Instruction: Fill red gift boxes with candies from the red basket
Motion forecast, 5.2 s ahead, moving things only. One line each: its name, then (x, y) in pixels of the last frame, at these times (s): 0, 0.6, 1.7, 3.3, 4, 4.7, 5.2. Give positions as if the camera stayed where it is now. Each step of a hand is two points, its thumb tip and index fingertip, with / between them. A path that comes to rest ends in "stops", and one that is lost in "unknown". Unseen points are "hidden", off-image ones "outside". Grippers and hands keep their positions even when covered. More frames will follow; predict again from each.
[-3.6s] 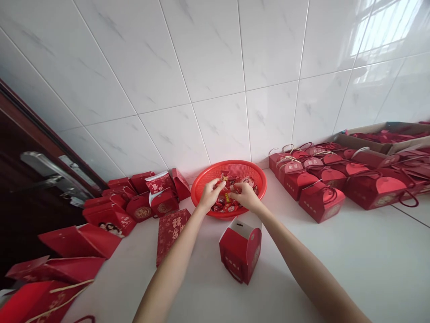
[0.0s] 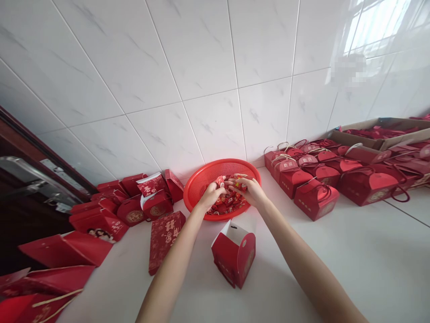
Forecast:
handful of wrapped candies: (232, 185) (235, 181) (237, 179) (246, 176) (241, 177) (223, 187) (220, 200)
left hand: (227, 191)/(229, 178) (232, 186)/(232, 180) (213, 185)/(212, 184) (213, 177)/(217, 178) (220, 181)/(224, 177) (228, 188)/(226, 184) (221, 196)/(222, 198)
right hand: (236, 181)/(238, 175) (234, 185)/(235, 176) (236, 175)/(243, 177) (245, 172)/(249, 170) (242, 169)/(244, 169) (227, 182)/(225, 175) (218, 188)/(215, 183)

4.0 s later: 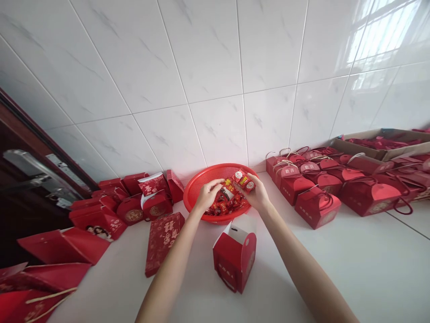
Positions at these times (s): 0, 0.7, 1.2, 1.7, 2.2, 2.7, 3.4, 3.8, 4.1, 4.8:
handful of wrapped candies: (243, 181) (225, 190) (222, 203) (219, 209) (215, 212) (219, 221) (219, 206) (229, 197) stops
left hand: (221, 184)/(226, 180) (230, 191)/(228, 187) (223, 199)/(224, 201) (220, 202)/(217, 209) (217, 208)/(217, 209) (222, 215)/(226, 210) (214, 199)/(215, 181) (222, 217)/(223, 229) (228, 234)/(233, 238) (219, 233)/(227, 240)
right hand: (245, 173)/(246, 173) (229, 186)/(227, 178) (220, 191)/(217, 186) (225, 180)/(224, 175) (225, 213)/(225, 205) (225, 210)/(233, 209) (217, 209)/(224, 201) (228, 196)/(233, 188) (229, 196)/(238, 189) (229, 197)/(239, 190)

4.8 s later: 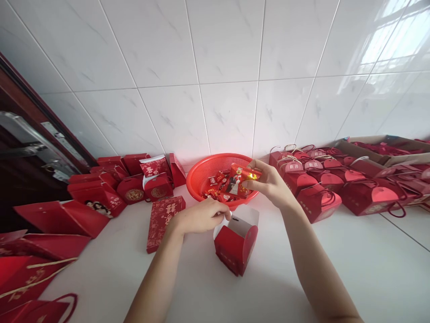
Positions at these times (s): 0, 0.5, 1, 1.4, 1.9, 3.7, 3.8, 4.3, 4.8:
red gift box with cord handles: (236, 241) (240, 234) (241, 236) (241, 240) (238, 233) (231, 237) (231, 237) (233, 233) (230, 235)
handful of wrapped candies: (241, 180) (243, 180) (243, 179) (238, 192) (238, 219) (231, 230) (230, 230) (233, 234) (233, 234)
left hand: (223, 218)/(231, 225) (236, 211)/(242, 211) (236, 220)/(242, 212) (230, 244)/(244, 209) (223, 239)/(236, 201) (222, 235)/(234, 200) (222, 235)/(234, 200) (228, 231)/(234, 201) (235, 220)/(238, 214)
right hand: (241, 183)/(251, 178) (243, 182)/(254, 177) (244, 182)/(254, 177) (241, 194)/(246, 185) (244, 215)/(235, 212) (236, 230)/(228, 234) (236, 233)/(226, 234) (248, 214)/(238, 216) (242, 238)/(236, 229)

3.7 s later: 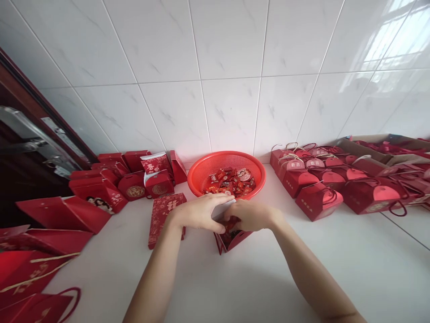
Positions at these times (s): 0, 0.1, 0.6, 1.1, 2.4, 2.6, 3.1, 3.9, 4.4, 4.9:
left hand: (223, 232)/(236, 198) (223, 232)/(235, 197) (230, 228)/(235, 198) (236, 217)/(239, 212) (222, 222)/(228, 221) (225, 225)/(229, 223) (227, 227)/(228, 223) (219, 229)/(225, 223) (220, 230)/(225, 222) (223, 199)/(231, 189)
right hand: (238, 227)/(229, 231) (238, 230)/(227, 231) (250, 211)/(240, 214) (243, 235)/(238, 226) (240, 227)/(246, 227) (239, 228)/(243, 227) (250, 216)/(254, 215) (246, 223)/(243, 226) (235, 208)/(237, 200) (233, 207)/(240, 205)

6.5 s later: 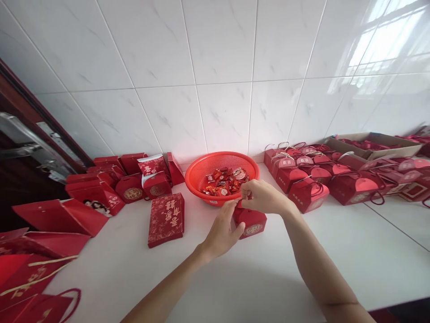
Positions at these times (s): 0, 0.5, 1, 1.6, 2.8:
red gift box with cord handles: (251, 220) (298, 226) (326, 211) (346, 200) (335, 188)
left hand: (245, 220)/(244, 202) (269, 278)/(278, 280) (266, 276)/(277, 280) (265, 274)/(276, 279) (264, 277)/(273, 282)
right hand: (245, 202)/(250, 202) (314, 198)/(323, 203) unknown

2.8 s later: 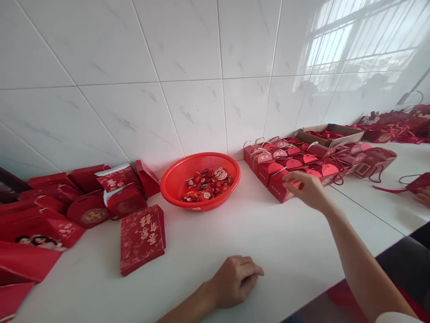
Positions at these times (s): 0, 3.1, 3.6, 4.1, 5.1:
red gift box with cord handles: hidden (228, 230) (225, 232) (223, 233) (230, 243)
left hand: (255, 275)/(264, 278) (217, 218)/(227, 201) (208, 217)/(220, 203) (203, 226)/(215, 204) (211, 241)/(215, 216)

